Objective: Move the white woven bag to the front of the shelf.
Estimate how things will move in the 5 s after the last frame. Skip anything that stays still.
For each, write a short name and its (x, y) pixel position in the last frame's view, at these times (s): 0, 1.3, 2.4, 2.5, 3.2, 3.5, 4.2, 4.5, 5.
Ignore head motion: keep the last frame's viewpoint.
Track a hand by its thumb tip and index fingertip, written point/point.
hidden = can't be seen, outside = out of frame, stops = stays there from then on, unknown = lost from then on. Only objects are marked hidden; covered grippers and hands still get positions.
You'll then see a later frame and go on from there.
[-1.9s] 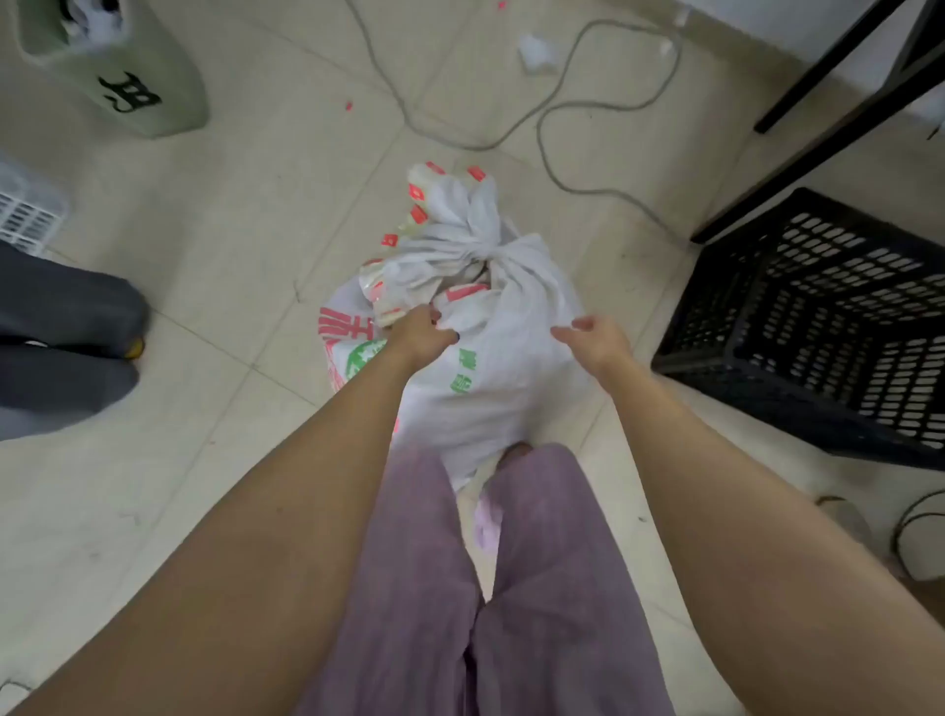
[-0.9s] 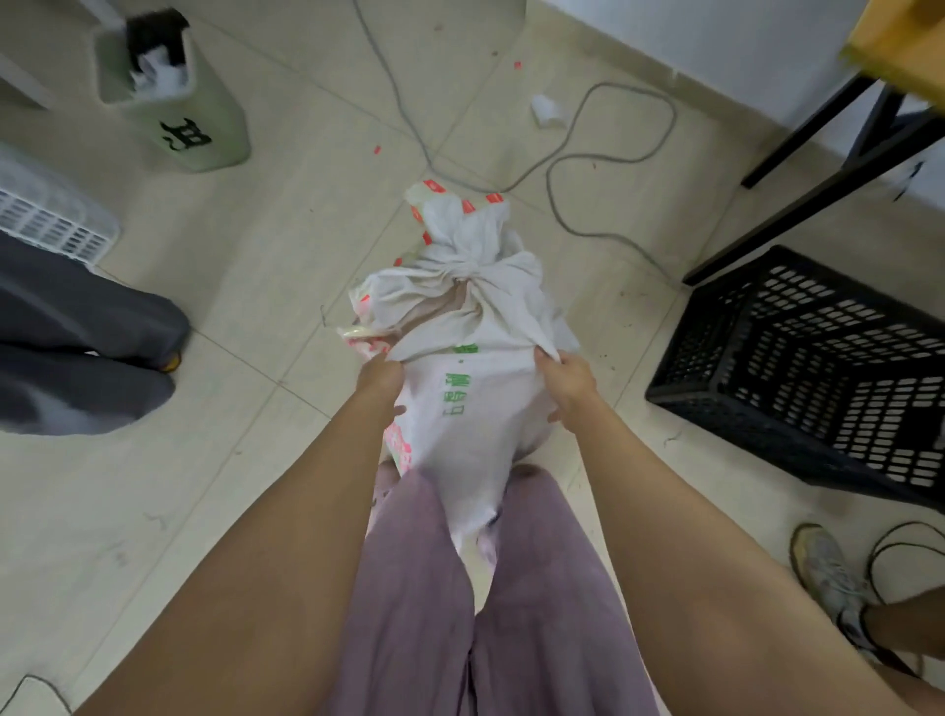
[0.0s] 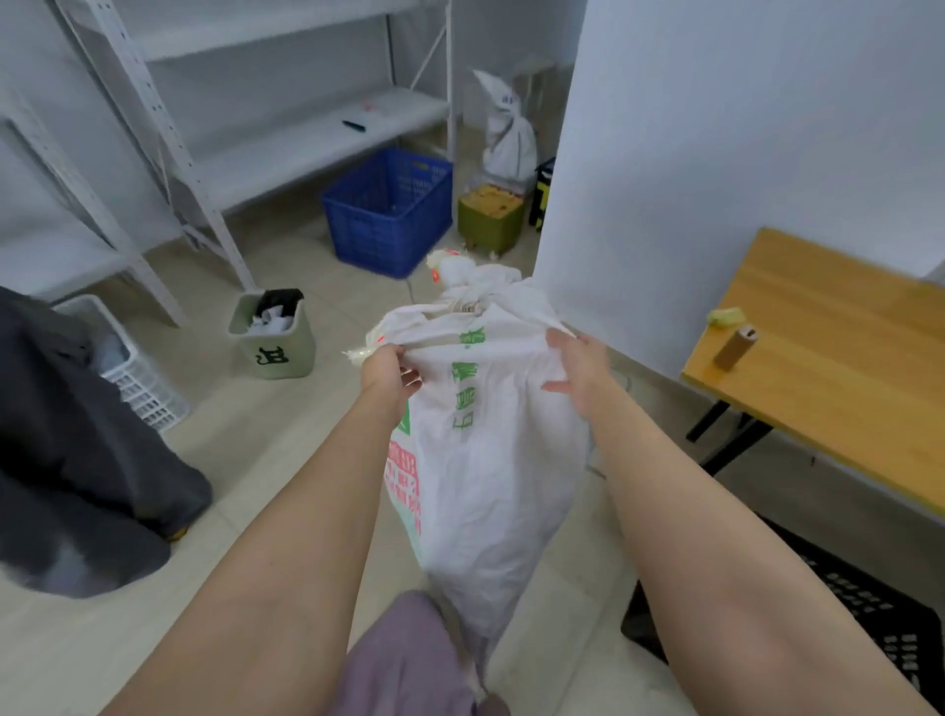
white woven bag with red and green print: (480, 435) (467, 198) (428, 119) (426, 109) (438, 73) (436, 39) (452, 19) (454, 23) (439, 19)
left hand: (404, 350)/(411, 349) (416, 139)/(418, 141) (397, 91)/(395, 95) (395, 84)/(391, 88) (403, 36)/(404, 34) (411, 10)/(411, 9) (439, 13)/(438, 11) (439, 19)/(440, 17) (423, 16)/(424, 16)
right hand: (548, 331)/(564, 332) (491, 127)/(498, 125) (444, 50)/(451, 52) (441, 46)/(444, 46) (437, 4)/outside outside outside outside outside

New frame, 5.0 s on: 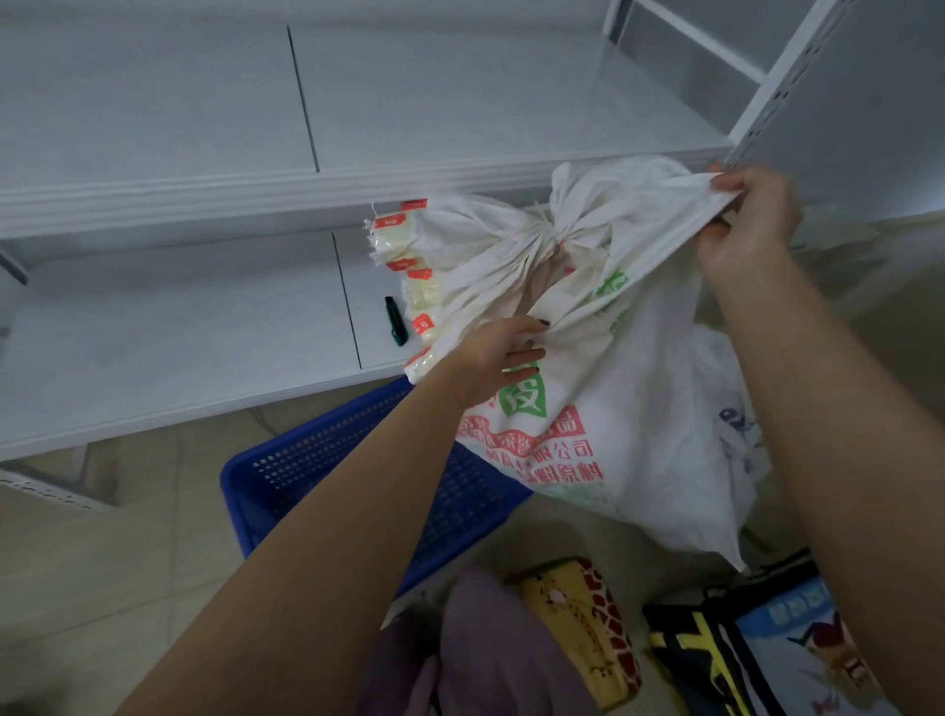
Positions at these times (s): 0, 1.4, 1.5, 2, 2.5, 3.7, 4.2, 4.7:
white woven bag with red and green print: (598, 362) (613, 335) (618, 335) (590, 356) (557, 388) (513, 419) (523, 403) (470, 419)
left hand: (547, 327)/(552, 328) (581, 296)/(586, 295) (584, 299)/(589, 297) (539, 342)/(535, 356) (516, 385)/(508, 393) (489, 481)/(459, 474) (490, 438)/(481, 417) (420, 406)/(422, 399)
right hand: (708, 193)/(721, 178) (724, 156)/(738, 146) (722, 163)/(733, 154) (625, 255)/(631, 242) (598, 276)/(598, 265) (570, 361)/(566, 354) (579, 347)/(577, 342) (476, 353)/(470, 345)

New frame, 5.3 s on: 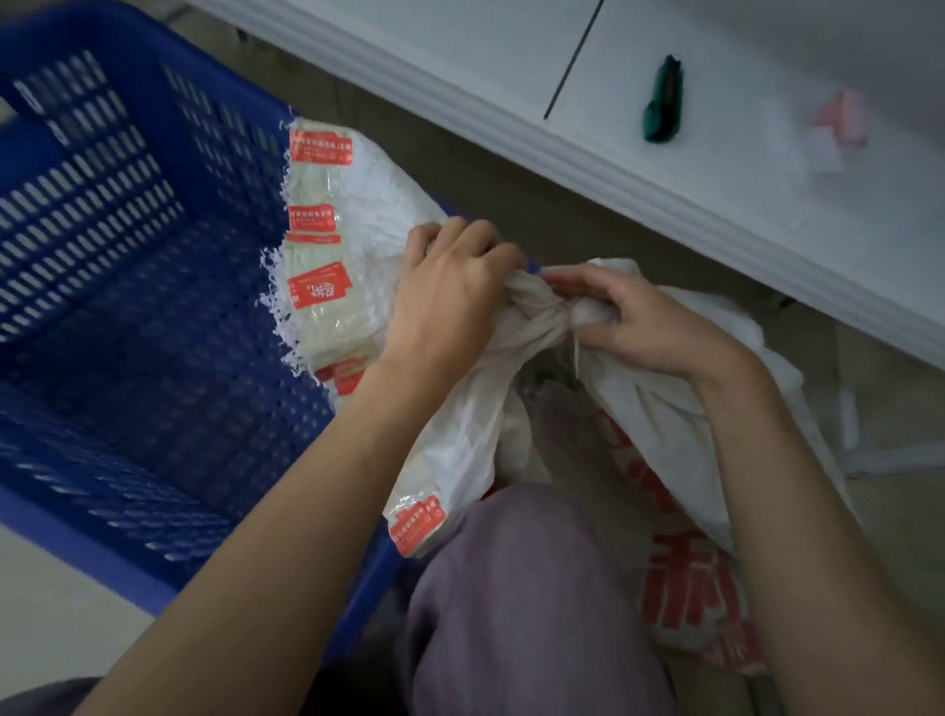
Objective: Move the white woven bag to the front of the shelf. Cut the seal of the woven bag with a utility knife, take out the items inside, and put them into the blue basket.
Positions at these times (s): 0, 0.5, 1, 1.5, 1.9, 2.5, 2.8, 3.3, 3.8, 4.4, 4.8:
white woven bag with red and green print: (605, 428) (739, 569) outside (795, 613) (750, 542) (668, 494) (667, 498) (725, 532) (767, 570) (753, 600) (730, 607)
green and black utility knife: (664, 99) (664, 99) (664, 99) (664, 99) (664, 99) (664, 99) (662, 99) (779, 88) outside (690, 393) (647, 428)
left hand: (494, 277)/(507, 272) (574, 390)/(561, 329) (915, 589)/(847, 407) (865, 406)/(832, 330) (653, 410)/(640, 325) (606, 400)/(586, 343) (606, 393)/(586, 338) (610, 411)/(594, 346) (674, 381)/(738, 311) (607, 461)/(643, 413) (611, 531)/(573, 447)
right hand: (548, 338)/(533, 279) (590, 388)/(575, 342) (759, 496)/(773, 411) (729, 386)/(748, 309) (675, 395)/(657, 350) (628, 116)/(645, 109) (664, 133)/(693, 99) (796, 118)/(791, 117) outside (672, 460)/(672, 436) (616, 522)/(663, 516)

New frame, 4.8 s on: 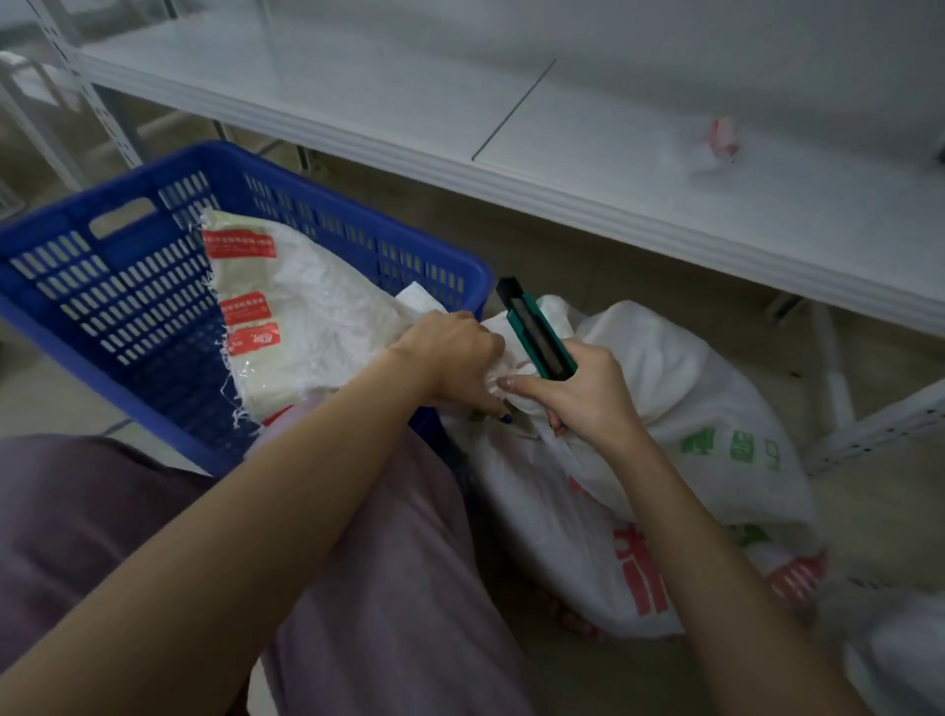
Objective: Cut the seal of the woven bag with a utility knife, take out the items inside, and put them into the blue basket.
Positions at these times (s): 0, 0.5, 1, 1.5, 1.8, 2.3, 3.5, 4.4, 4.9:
white woven bag with red and green print: (605, 458) (583, 457) (579, 459) (569, 462) (571, 466) (570, 460) (562, 445) (589, 456) (574, 462)
green and black utility knife: (537, 337) (569, 318) (567, 331) (561, 346) (584, 328) (519, 251) (627, 280) (640, 264) (618, 267)
left hand: (512, 408)/(488, 358) (499, 379)/(484, 354) (503, 339)/(471, 318) (504, 348)/(471, 320) (506, 352)/(470, 326) (508, 369)/(493, 330) (593, 340)/(552, 246) (602, 339)/(572, 316) (586, 340)/(555, 305)
right hand: (499, 383)/(539, 383) (544, 321)/(538, 314) (532, 377)/(531, 339) (559, 347)/(540, 361) (577, 326)/(562, 350) (476, 311)/(501, 295) (545, 280)/(561, 279) (585, 286)/(611, 310) (555, 279)/(588, 300)

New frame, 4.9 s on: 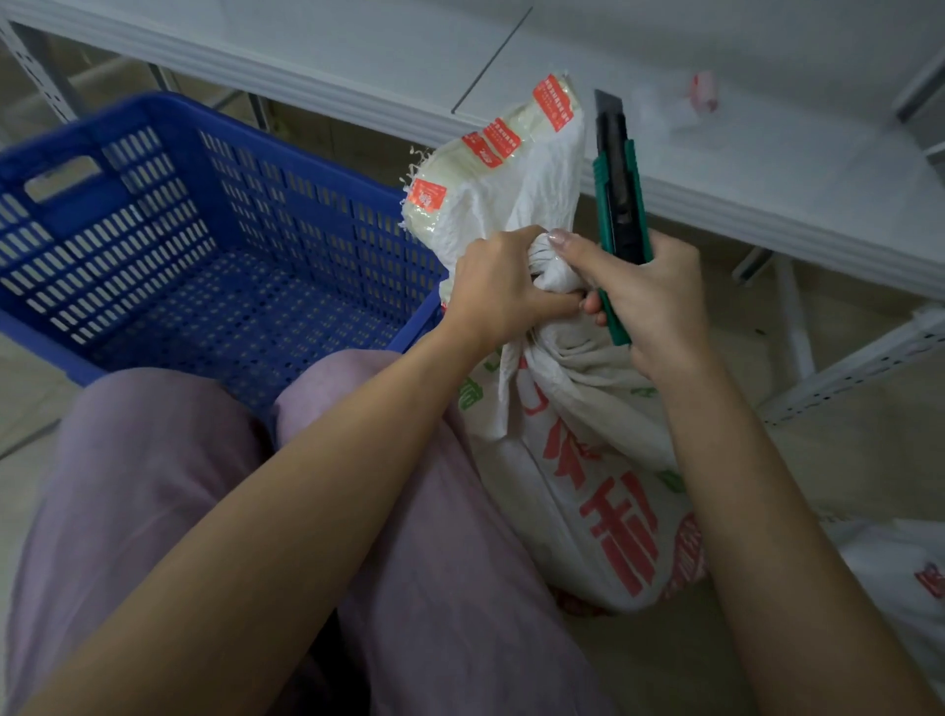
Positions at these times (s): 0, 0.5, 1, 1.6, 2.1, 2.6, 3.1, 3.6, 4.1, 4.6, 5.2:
white woven bag with red and green print: (576, 413) (563, 418) (565, 416) (614, 399) (604, 411) (596, 415) (590, 416) (591, 421) (591, 423) (584, 421) (581, 422)
green and black utility knife: (622, 214) (601, 218) (613, 238) (711, 229) (719, 246) (670, 338) (647, 335) (647, 339) (639, 336) (638, 369) (640, 364)
left hand: (584, 293)/(551, 259) (559, 284)/(524, 257) (566, 282)/(533, 208) (632, 265)/(599, 216) (607, 300)/(584, 268) (605, 308)/(585, 275) (600, 309)/(580, 278) (601, 308)/(579, 280) (596, 306)/(575, 283) (590, 305)/(570, 278) (587, 306)/(573, 276)
right hand: (558, 228)/(591, 249) (542, 250)/(553, 246) (551, 247)/(568, 254) (616, 244)/(669, 263) (660, 279)/(674, 293) (649, 352)/(662, 323) (635, 347)/(658, 307) (637, 351)/(658, 312) (628, 342)/(636, 316) (618, 329)/(605, 362) (619, 317)/(593, 338)

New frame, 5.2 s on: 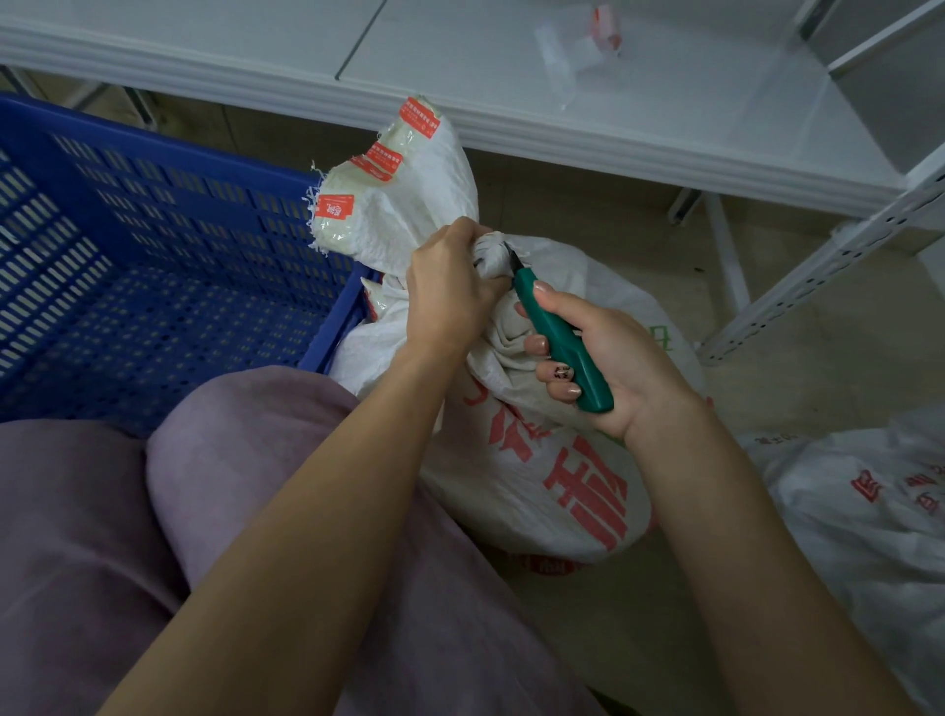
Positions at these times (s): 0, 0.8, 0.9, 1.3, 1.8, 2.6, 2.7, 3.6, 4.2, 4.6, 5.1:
green and black utility knife: (560, 332) (565, 327) (565, 324) (549, 308) (562, 327) (560, 322) (557, 320) (536, 319) (531, 316) (552, 337) (548, 317)
left hand: (505, 277)/(486, 246) (506, 262)/(486, 224) (507, 259)/(486, 228) (504, 250)/(480, 234) (504, 261)/(480, 235) (498, 268)/(478, 235) (496, 270)/(478, 238) (486, 258)/(461, 238) (486, 250)/(464, 234) (511, 260)/(485, 237) (493, 257)/(470, 232)
right hand: (530, 287)/(510, 312) (533, 296)/(522, 287) (533, 299)/(518, 284) (525, 296)/(513, 277) (537, 284)/(512, 307) (527, 277)/(506, 303) (527, 277)/(505, 303) (506, 275)/(495, 300) (502, 277)/(493, 300) (525, 297)/(520, 327) (519, 272)/(509, 292)

